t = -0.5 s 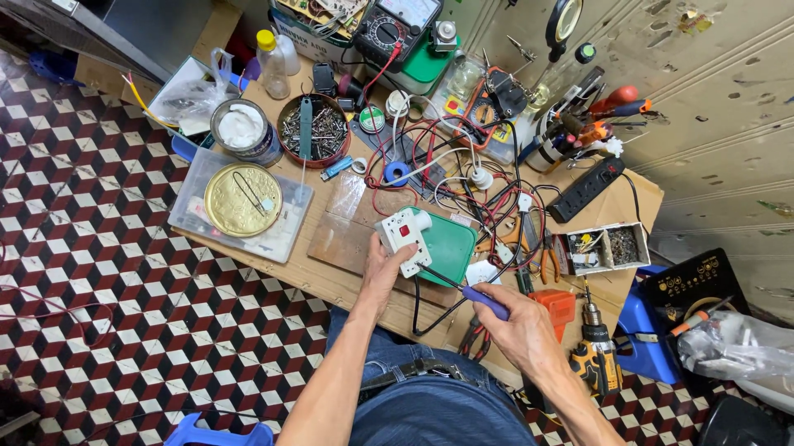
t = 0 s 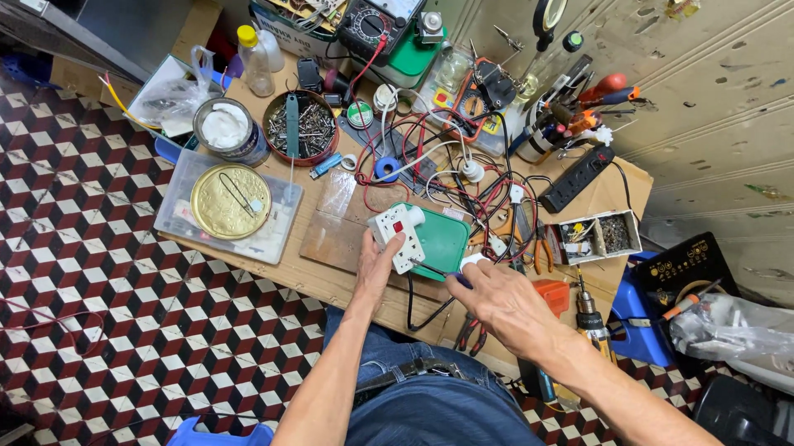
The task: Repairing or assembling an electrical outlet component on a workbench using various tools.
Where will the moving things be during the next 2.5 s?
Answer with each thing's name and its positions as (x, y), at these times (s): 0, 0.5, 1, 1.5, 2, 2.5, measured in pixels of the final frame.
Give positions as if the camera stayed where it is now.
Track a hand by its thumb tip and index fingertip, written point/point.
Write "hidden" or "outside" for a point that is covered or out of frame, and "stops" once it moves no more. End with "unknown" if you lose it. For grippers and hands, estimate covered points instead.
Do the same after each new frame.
white electrical outlet box with bulb socket and black cord: (397, 237) (399, 237) (390, 236) (422, 253) (420, 271) (413, 270)
blue-handled screwdriver: (460, 279) (453, 275) (506, 283) (511, 276) (508, 286) (508, 286)
left hand: (401, 236)/(389, 222) (402, 237)/(390, 222) (387, 233)/(383, 219) (400, 221)/(427, 221) (395, 239)/(435, 244) (395, 252)/(426, 244)
right hand: (481, 300)/(453, 273) (477, 301)/(452, 274) (504, 304)/(509, 281) (488, 271)/(503, 241) (429, 290)/(447, 242) (422, 296)/(438, 250)

